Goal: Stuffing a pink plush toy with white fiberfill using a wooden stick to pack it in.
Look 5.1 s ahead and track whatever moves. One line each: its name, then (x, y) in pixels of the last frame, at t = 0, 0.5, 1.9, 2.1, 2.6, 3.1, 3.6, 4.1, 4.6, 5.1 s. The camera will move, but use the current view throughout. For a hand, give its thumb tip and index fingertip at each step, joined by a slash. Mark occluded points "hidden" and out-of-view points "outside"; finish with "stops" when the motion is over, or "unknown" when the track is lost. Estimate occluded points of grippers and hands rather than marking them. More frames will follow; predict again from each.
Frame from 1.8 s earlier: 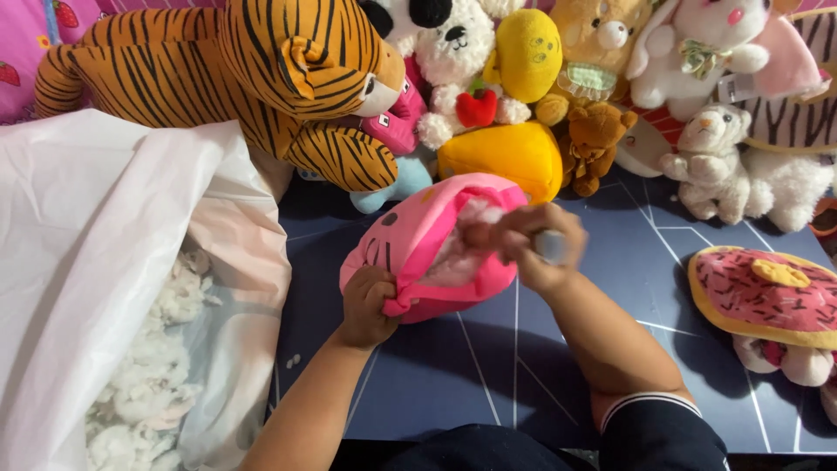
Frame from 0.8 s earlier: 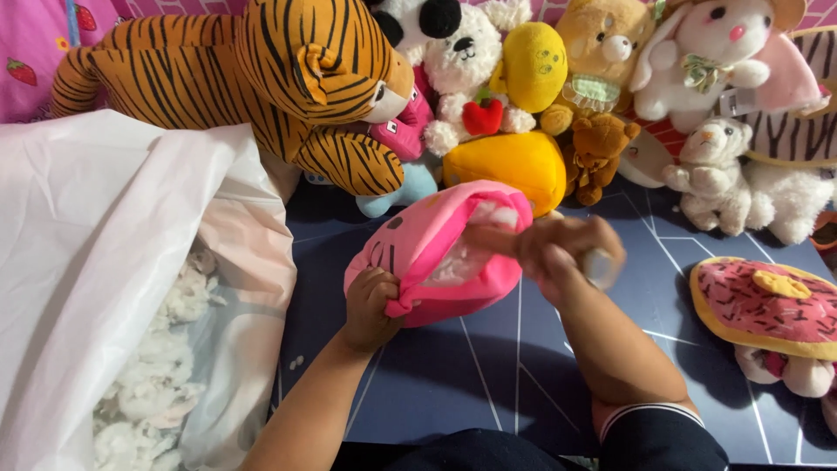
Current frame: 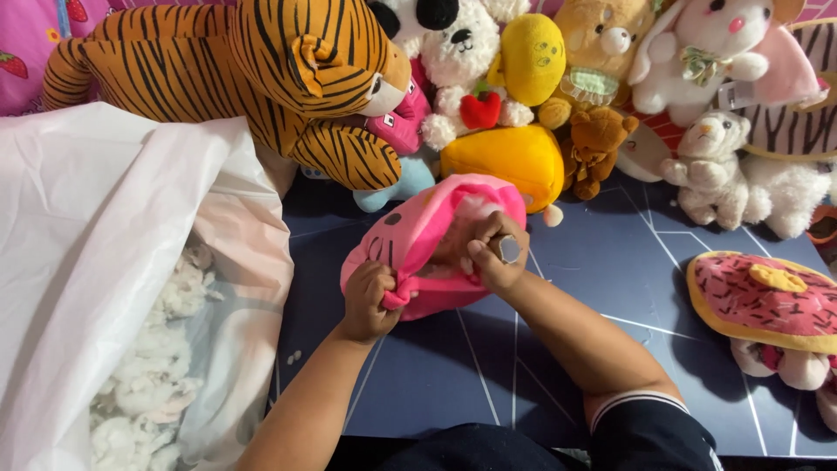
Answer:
wooden stick: (487, 249) (480, 230) (496, 242) (490, 247) (495, 257) (477, 269) (471, 288) (487, 266) (517, 243) (576, 274)
left hand: (412, 290)/(395, 297) (403, 294)/(390, 298) (410, 303)/(394, 298) (409, 299)/(394, 298) (407, 299)/(395, 282) (415, 303)/(395, 299) (414, 295)/(393, 295) (410, 293)/(388, 295) (408, 289)/(388, 298) (366, 253)/(352, 244)
right hand: (482, 249)/(487, 259) (463, 225)/(476, 234) (493, 238)/(496, 241) (471, 244)/(481, 249) (485, 263)/(501, 266) (466, 268)/(478, 273) (469, 293)/(476, 303) (496, 271)/(506, 270) (519, 244)/(518, 250) (573, 280)/(602, 291)

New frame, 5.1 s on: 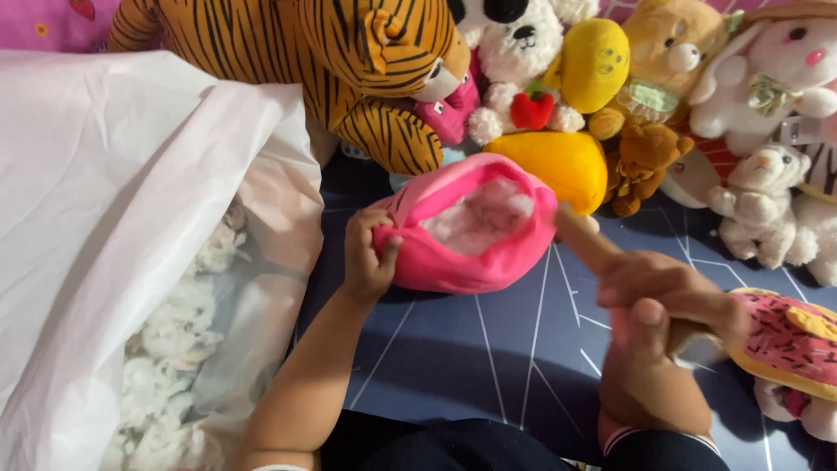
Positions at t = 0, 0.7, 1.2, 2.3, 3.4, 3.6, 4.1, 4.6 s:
pink plush toy shell: (462, 224) (456, 225) (446, 227) (445, 229) (449, 228) (448, 230) (452, 230) (457, 229)
wooden stick: (628, 281) (605, 259) (586, 260) (579, 258) (606, 246) (605, 250) (594, 245) (621, 244)
handful of white fiberfill: hidden hidden hidden (279, 254) (495, 246) (484, 230) (488, 230) (479, 228)
left hand: (403, 236)/(390, 225) (399, 225)/(417, 222) (312, 252)/(279, 215) (256, 255)/(255, 252) (478, 259)/(477, 231) (467, 249)/(463, 235) (461, 255)/(468, 223) (497, 250)/(482, 235)
right hand: (622, 287)/(655, 301) (524, 249)/(509, 196) (505, 256)/(510, 178) (501, 255)/(501, 181) (549, 223)/(521, 175) (537, 242)/(520, 184) (528, 247)/(516, 229) (549, 232)/(533, 195)

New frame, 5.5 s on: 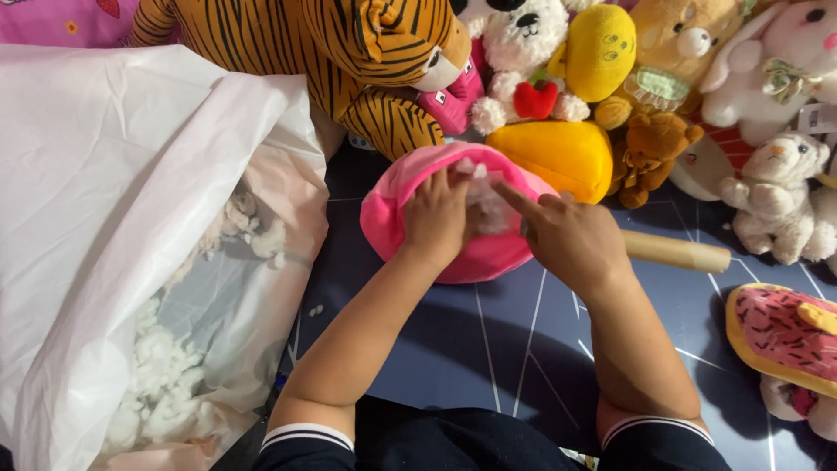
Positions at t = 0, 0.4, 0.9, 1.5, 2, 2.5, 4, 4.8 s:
pink plush toy shell: (456, 213) (474, 208) (467, 217) (456, 216) (457, 221) (457, 215) stops
wooden stick: (625, 243) (608, 235) (646, 231) (512, 220) (523, 230) (527, 212) (566, 207) (485, 230)
left hand: (478, 214)/(461, 186) (444, 204)/(439, 176) (407, 201)/(403, 196) (400, 206)/(401, 204) (405, 214)/(406, 207) (417, 224)/(411, 212) (418, 219)/(415, 215) (407, 220)/(408, 212)
right hand: (538, 224)/(503, 182) (526, 218)/(503, 185) (605, 219)/(618, 186) (505, 206)/(514, 210) (503, 228)/(500, 223) (520, 198)/(522, 193) (584, 194)/(590, 194) (475, 230)/(474, 224)

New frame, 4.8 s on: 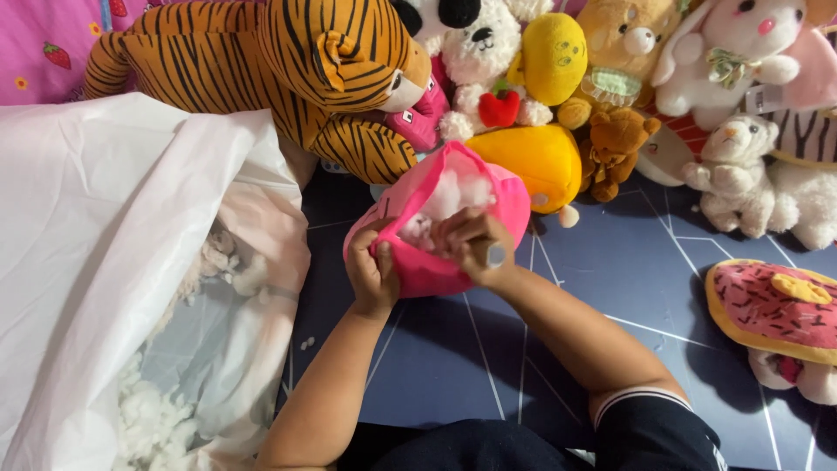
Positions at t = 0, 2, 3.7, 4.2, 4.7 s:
wooden stick: (468, 245) (569, 248) (562, 254) (545, 263) (551, 245)
left hand: (388, 242)/(388, 234) (392, 249)/(392, 248) (419, 257)/(408, 246) (422, 256)/(411, 252) (406, 248)/(398, 247)
right hand: (458, 246)/(456, 240) (601, 257)/(643, 256) (557, 247)/(623, 239) (575, 243)/(551, 236) (564, 248)/(594, 232)

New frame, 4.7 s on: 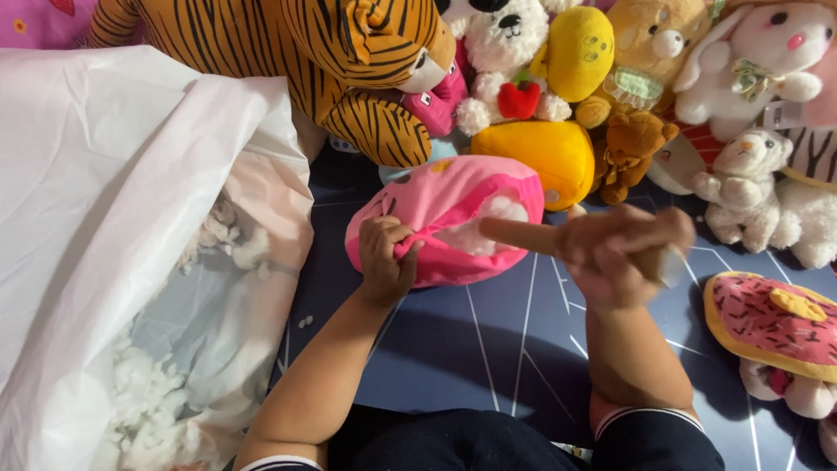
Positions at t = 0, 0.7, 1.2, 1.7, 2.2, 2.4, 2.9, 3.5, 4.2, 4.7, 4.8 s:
wooden stick: (575, 245) (531, 207) (510, 228) (501, 238) (487, 247) (507, 257) (532, 234) (567, 239) (551, 212) (554, 228) (515, 224)
right hand: (588, 249)/(623, 235) (526, 186)/(543, 189) (519, 219)/(534, 220) (470, 233)/(539, 197) (489, 255)/(493, 242) (512, 258)/(514, 262) (539, 214)/(542, 218) (579, 224)/(586, 235) (547, 187)/(552, 196) (553, 214)/(559, 226) (508, 207)/(517, 217)

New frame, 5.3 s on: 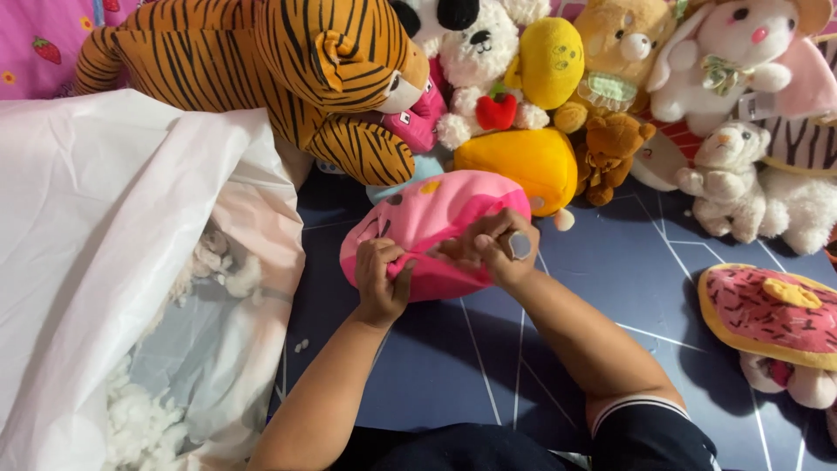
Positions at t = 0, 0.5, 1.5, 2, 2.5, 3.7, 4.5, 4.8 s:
wooden stick: (487, 247) (483, 244) (467, 258) (479, 246) (494, 236) (553, 236) (500, 240) (568, 261)
right hand: (488, 236)/(498, 246) (484, 231)/(496, 241) (454, 251)/(466, 259) (474, 230)/(487, 242) (488, 217)/(501, 228) (562, 219)/(572, 238) (491, 226)/(507, 234) (582, 250)/(592, 256)

